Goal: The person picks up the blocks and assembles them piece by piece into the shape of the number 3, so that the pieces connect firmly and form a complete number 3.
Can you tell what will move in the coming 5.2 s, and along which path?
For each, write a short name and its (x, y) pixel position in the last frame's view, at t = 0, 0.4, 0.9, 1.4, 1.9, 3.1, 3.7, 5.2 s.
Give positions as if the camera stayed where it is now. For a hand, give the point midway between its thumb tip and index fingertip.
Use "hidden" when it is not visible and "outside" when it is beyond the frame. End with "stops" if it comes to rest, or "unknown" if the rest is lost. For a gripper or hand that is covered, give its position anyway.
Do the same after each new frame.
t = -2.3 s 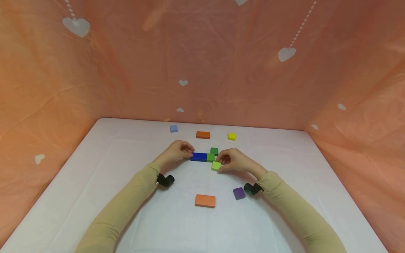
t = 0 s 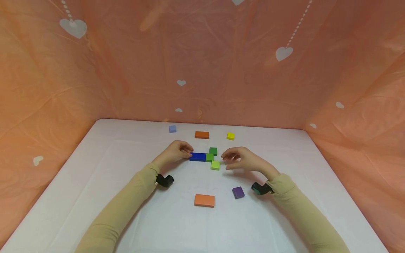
purple square block: (238, 193) (238, 193) (238, 193) (238, 193) (238, 193) (238, 192) (237, 191) (222, 179)
right hand: (222, 164) (231, 167) (237, 175) (238, 184) (236, 188) (237, 193) (237, 191) (221, 180)

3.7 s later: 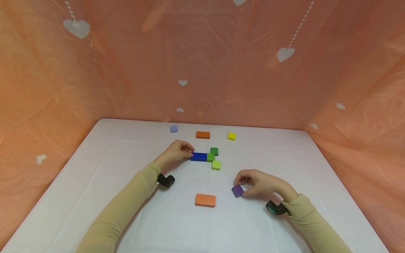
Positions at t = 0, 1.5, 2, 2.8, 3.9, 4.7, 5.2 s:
purple square block: (237, 190) (222, 179) (218, 178) (216, 177) (215, 174) stops
right hand: (237, 191) (221, 180) (216, 178) (215, 177) (213, 175) stops

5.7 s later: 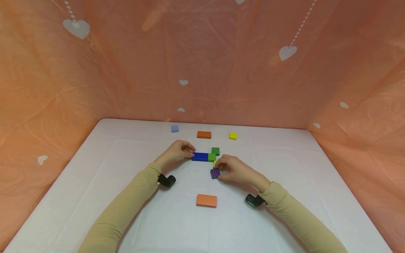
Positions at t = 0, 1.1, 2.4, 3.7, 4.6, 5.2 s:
left hand: (192, 154) (192, 154) (182, 152) (148, 163) (152, 176) (152, 177)
right hand: (214, 174) (215, 174) (210, 174) (205, 186) (201, 197) (200, 202)

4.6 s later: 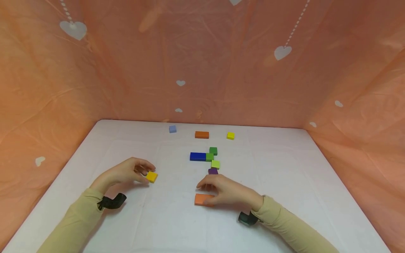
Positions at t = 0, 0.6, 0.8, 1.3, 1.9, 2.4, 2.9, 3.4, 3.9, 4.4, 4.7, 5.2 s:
orange rectangular block: (204, 200) (204, 200) (204, 199) (205, 199) (205, 199) (205, 197) (204, 187) (201, 178) stops
golden yellow square block: (152, 177) (152, 177) (151, 177) (152, 177) (152, 177) (152, 177) (158, 176) (167, 174) (176, 173) (181, 174) stops
left hand: (150, 176) (150, 177) (151, 177) (150, 178) (150, 179) (151, 178) (156, 177) (166, 176) (175, 175) (180, 176) stops
right hand: (198, 196) (198, 201) (198, 201) (199, 201) (200, 200) (201, 198) (201, 189) (197, 180) (196, 176) stops

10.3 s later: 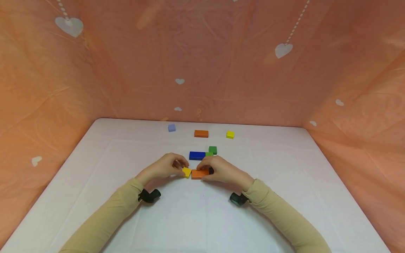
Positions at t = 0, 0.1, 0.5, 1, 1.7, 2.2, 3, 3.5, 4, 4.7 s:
right hand: (196, 176) (197, 176) (197, 175) (201, 165) (220, 140) (229, 134) (234, 133) (234, 134) (231, 134) (230, 135)

